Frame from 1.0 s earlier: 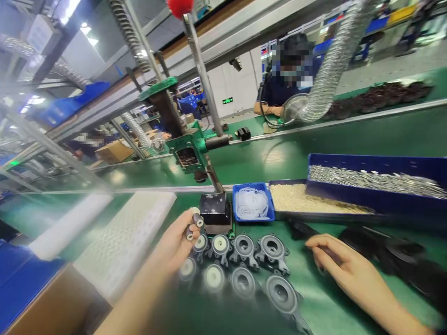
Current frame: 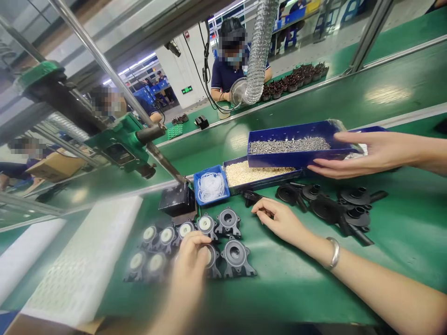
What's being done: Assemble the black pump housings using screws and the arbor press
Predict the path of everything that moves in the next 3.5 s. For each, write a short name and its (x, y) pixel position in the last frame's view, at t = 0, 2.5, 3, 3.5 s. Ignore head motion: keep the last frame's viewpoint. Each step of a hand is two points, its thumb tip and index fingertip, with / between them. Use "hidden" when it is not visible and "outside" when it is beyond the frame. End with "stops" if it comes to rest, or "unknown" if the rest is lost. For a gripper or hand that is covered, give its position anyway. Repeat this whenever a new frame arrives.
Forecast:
right hand: (259, 212)/(254, 215) (259, 215)/(251, 214) (271, 203)/(273, 181) (261, 216)/(251, 208)

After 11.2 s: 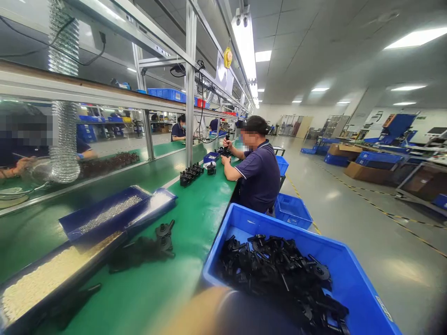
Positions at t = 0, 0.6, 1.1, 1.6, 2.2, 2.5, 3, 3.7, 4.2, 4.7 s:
white shaft pin: hidden hidden hidden hidden hidden hidden (155, 189) (108, 334) outside outside

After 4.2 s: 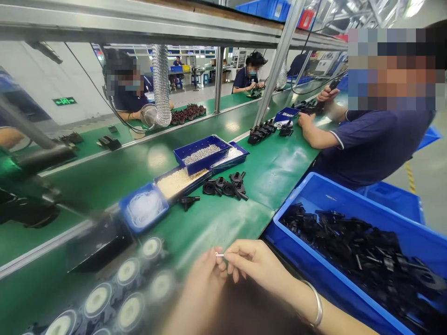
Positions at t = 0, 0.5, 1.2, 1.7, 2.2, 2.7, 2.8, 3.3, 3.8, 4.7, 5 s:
black pump housing base: (161, 288) (161, 288) (161, 288) (161, 288) (161, 288) (161, 288) (161, 288) (161, 288) (161, 288) (209, 256) (207, 257)
black pump cover with spout: (187, 202) (187, 202) (187, 202) (187, 202) (207, 243) (208, 247) (208, 247) (206, 245) (224, 255) (217, 221) (207, 227)
white shaft pin: (220, 255) (223, 243) (223, 235) (198, 206) (226, 241) (217, 244) (216, 244) (214, 245) (214, 241) (216, 234) (205, 238)
small cream washer: (216, 254) (218, 243) (219, 236) (221, 238) (224, 240) (214, 244) (213, 244) hidden hidden hidden hidden
cream impeller rotor: (161, 285) (161, 285) (161, 285) (161, 285) (161, 285) (161, 285) (161, 285) (161, 285) (161, 285) (206, 250) (206, 252)
left hand: (218, 248)/(222, 249) (217, 236)/(223, 241) (220, 235)/(218, 231) (194, 229)/(189, 225) (197, 236)/(208, 225) (198, 240)/(209, 230) (199, 241)/(208, 230) (209, 245)/(206, 230) (229, 265)/(225, 252) (215, 266)/(205, 237) (218, 266)/(198, 235)
right hand: (226, 255)/(226, 266) (230, 245)/(230, 255) (228, 230)/(229, 241) (201, 207)/(198, 213) (232, 240)/(231, 250) (224, 247)/(224, 257) (223, 249)/(223, 258) (222, 249)/(218, 253) (235, 253)/(224, 254) (219, 214)/(221, 217) (203, 217)/(209, 219)

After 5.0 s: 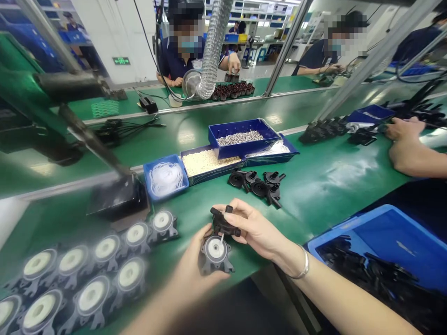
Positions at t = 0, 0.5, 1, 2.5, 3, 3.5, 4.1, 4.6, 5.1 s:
black pump housing base: (216, 255) (215, 256) (211, 261) (103, 190) hidden hidden (228, 221) (232, 226) (232, 232)
black pump cover with spout: (223, 222) (215, 235) (215, 245) (102, 179) hidden hidden (228, 215) (231, 219) (233, 224)
arbor press lever with red knob: (49, 33) hidden hidden (135, 115) (121, 135) outside stops
left hand: (225, 270)/(211, 227) (227, 271)/(206, 222) (227, 269)/(219, 240) (120, 193)/(104, 173) unknown
right hand: (226, 214)/(231, 217) (216, 237)/(219, 232) (213, 250)/(225, 248) unknown

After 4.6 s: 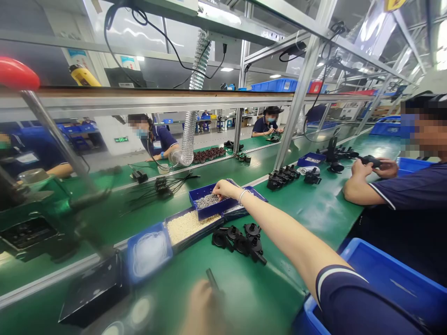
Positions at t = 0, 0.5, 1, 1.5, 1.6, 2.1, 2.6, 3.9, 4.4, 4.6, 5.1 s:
black pump housing base: (216, 301) (217, 309) (214, 322) (216, 321) (216, 320) (214, 318) (214, 318) (215, 319) (213, 322) (214, 322) (215, 318)
black pump cover with spout: (214, 290) (217, 297) (211, 306) (213, 307) (213, 306) (211, 306) (212, 307) (213, 307) stops
small silver screws: hidden (212, 192) (206, 287) (210, 288) (214, 285) (215, 278) (219, 296) (222, 301) (200, 318) stops
left hand: (228, 309)/(226, 298) (220, 310)/(212, 290) (202, 293)/(209, 289) (206, 290)/(211, 293) (209, 283)/(212, 287) (204, 284)/(203, 291) (204, 294)/(212, 282) outside/(205, 305) (220, 331)/(196, 280) (220, 333)/(196, 281) (216, 332)/(204, 286)
right hand: (210, 194)/(212, 195) (207, 190)/(209, 194) (206, 288)/(209, 291) (211, 284)/(212, 291) (212, 278)/(213, 286) (217, 277)/(218, 283) (218, 287)/(218, 292) (216, 281)/(211, 270) (202, 289)/(192, 280) (198, 284)/(191, 269) (207, 198)/(212, 198)

